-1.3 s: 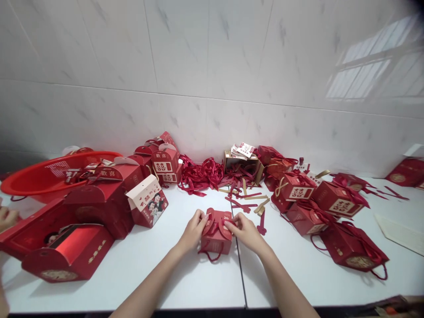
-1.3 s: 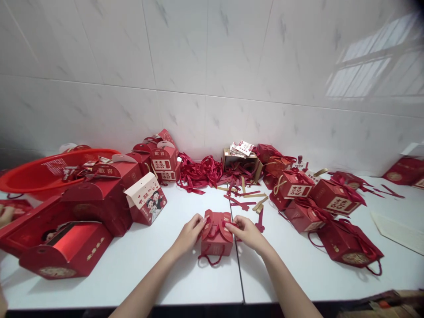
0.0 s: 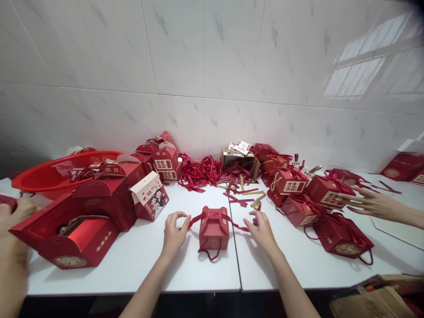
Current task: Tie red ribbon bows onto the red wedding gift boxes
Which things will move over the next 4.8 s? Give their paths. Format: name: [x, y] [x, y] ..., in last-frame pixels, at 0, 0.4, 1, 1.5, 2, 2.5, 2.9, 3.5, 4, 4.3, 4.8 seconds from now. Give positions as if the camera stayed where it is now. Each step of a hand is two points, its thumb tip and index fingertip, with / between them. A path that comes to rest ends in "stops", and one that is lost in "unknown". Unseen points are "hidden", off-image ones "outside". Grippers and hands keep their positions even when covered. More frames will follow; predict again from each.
small red gift box with cord handle: [214, 230] [213, 231] [213, 231] [212, 232] [216, 232] [219, 237] [217, 239] [216, 237] [214, 237] [219, 236] [219, 237]
long red satin ribbon: [214, 216] [213, 216] [212, 214] [213, 214] [219, 214] [221, 217] [218, 215] [212, 199] [218, 201] [220, 222] [220, 222]
left hand: [192, 219]/[191, 224] [189, 219]/[193, 217] [175, 221]/[172, 219] [187, 183]/[184, 183] [208, 174]/[207, 178] [213, 173]/[213, 175] [218, 175]/[215, 176] [212, 190]/[215, 182] [188, 196]/[188, 182] [165, 223]/[170, 216] [215, 222]/[211, 219]
right hand: [245, 219]/[247, 221] [243, 219]/[240, 225] [254, 214]/[250, 220] [256, 184]/[254, 184] [252, 168]/[250, 167] [252, 171]/[251, 168] [230, 181]/[229, 179] [227, 196]/[217, 197] [251, 202]/[244, 196] [272, 223]/[270, 220] [230, 218]/[229, 209]

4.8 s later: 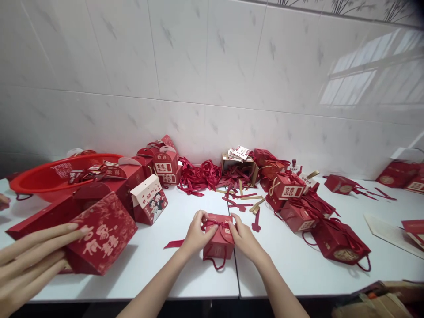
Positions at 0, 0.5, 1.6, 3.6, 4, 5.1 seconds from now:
small red gift box with cord handle: [219, 239] [221, 241] [218, 253] [314, 183] stops
long red satin ribbon: [219, 225] [222, 229] [219, 236] hidden hidden hidden
red floral tent-shaped gift box: [103, 233] [103, 233] [103, 233] hidden hidden [210, 248]
left hand: [215, 224]/[211, 222] [205, 231]/[199, 239] [210, 235]/[217, 239] unknown
right hand: [230, 221]/[229, 213] [243, 228]/[246, 237] [227, 242]/[226, 242] [248, 230]/[247, 212] [240, 254]/[237, 237] [232, 206]/[227, 209]

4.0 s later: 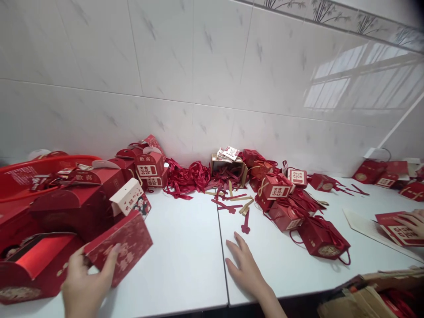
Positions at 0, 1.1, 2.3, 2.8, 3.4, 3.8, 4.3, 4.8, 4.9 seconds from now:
red floral tent-shaped gift box: hidden [196, 259] [197, 255] [197, 264] [197, 264] [197, 264] [195, 263] [190, 267] [189, 269]
short dark red ribbon strap: hidden [219, 203] [226, 210] [223, 232] [226, 239] [231, 229] [170, 302] [193, 249] [192, 253]
gold ribbon strap: hidden hidden [236, 220] [233, 228] [227, 239] stops
right hand: [230, 261]/[227, 242] [220, 211]/[215, 214] [248, 204]/[238, 205] [243, 220]/[231, 222] [244, 223]/[234, 226] [253, 220]/[244, 222] [206, 257]/[203, 260] [200, 246]/[202, 238] [199, 251]/[204, 245]

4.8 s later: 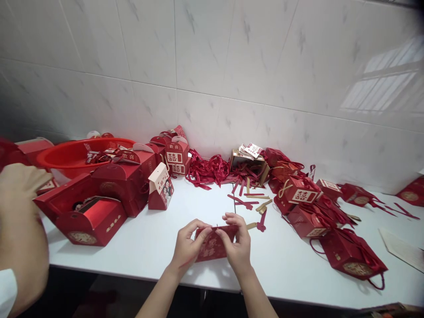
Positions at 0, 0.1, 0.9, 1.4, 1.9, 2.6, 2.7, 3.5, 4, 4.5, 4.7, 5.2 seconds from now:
red floral tent-shaped gift box: [213, 245] [212, 246] [219, 247] [214, 248] [217, 250] [220, 252] [220, 252] [217, 259] [218, 253] [224, 249] stops
short dark red ribbon strap: [215, 231] [215, 234] [194, 240] [196, 248] [199, 252] [207, 258] [207, 259] [203, 268] [205, 283] [205, 282] [209, 280] [204, 282]
left hand: [210, 227]/[211, 232] [209, 233]/[211, 234] [189, 250]/[190, 243] [181, 241]/[177, 239] [203, 248]/[213, 229] [213, 255]/[225, 255] [213, 257]/[224, 259] [205, 247]/[224, 260] [218, 260]/[221, 256] [217, 261]/[221, 264] [216, 259]/[222, 260] [215, 255]/[216, 257]
right hand: [222, 229]/[224, 223] [221, 233]/[226, 229] [232, 242]/[237, 244] [227, 254]/[230, 256] [226, 262]/[229, 262] [222, 264]/[225, 263] [222, 264]/[225, 263] [224, 267]/[226, 268] [224, 269]/[223, 274] [228, 269]/[224, 280] [229, 268]/[227, 278] [227, 271]/[222, 281]

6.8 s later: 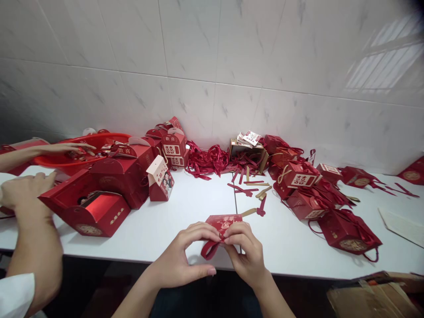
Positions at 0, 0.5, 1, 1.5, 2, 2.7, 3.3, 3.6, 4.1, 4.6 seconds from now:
red floral tent-shaped gift box: [222, 230] [218, 238] [222, 245] [223, 239] [323, 125] [319, 156] stops
cream-topped gift box with cartoon couple: [160, 179] [160, 179] [160, 179] [160, 179] [160, 178] [163, 181] [214, 220] [216, 229] [216, 231] [212, 226]
short dark red ribbon strap: [209, 250] [210, 242] [218, 241] [247, 231] [236, 228] stops
left hand: [217, 273]/[221, 244] [214, 254]/[214, 228] [218, 246]/[216, 225] [185, 205]/[176, 184] [157, 179]/[132, 169] [162, 180]/[158, 179] [206, 216]/[209, 212] [208, 223]/[206, 208] [213, 216]/[213, 219] [208, 215]/[209, 217]
right hand: [227, 241]/[224, 246] [227, 240]/[226, 244] [228, 238]/[222, 235] [241, 229]/[238, 225] [310, 164]/[317, 154] [283, 214]/[273, 233] [236, 218]/[242, 222] [224, 218]/[223, 213] [223, 214]/[225, 219] [231, 197]/[224, 213]

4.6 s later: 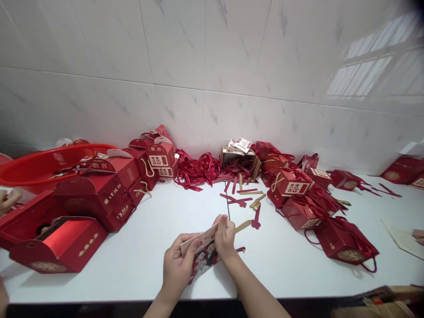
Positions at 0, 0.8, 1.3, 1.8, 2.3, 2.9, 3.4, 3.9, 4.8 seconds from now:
cream-topped gift box with cartoon couple: [203, 253] [207, 255] [207, 244] [228, 271] [228, 282] [231, 265] [231, 294] [240, 290] [237, 272]
short dark red ribbon strap: [240, 250] [233, 252] [246, 314] outside outside [218, 298] outside outside [212, 275]
left hand: [198, 239]/[200, 240] [198, 240]/[199, 241] [199, 236]/[201, 233] [223, 264]/[233, 260] [222, 270]/[232, 264] [202, 274]/[215, 275] [227, 294]/[242, 299] [223, 284]/[234, 296] [216, 258]/[227, 255]
right hand: [223, 215]/[216, 233] [244, 247]/[238, 246] [254, 267]/[248, 274] [234, 265]/[229, 275] [235, 262]/[234, 257] [231, 270]/[242, 271] [227, 304]/[240, 292] [231, 297]/[243, 293] [236, 269]/[248, 277]

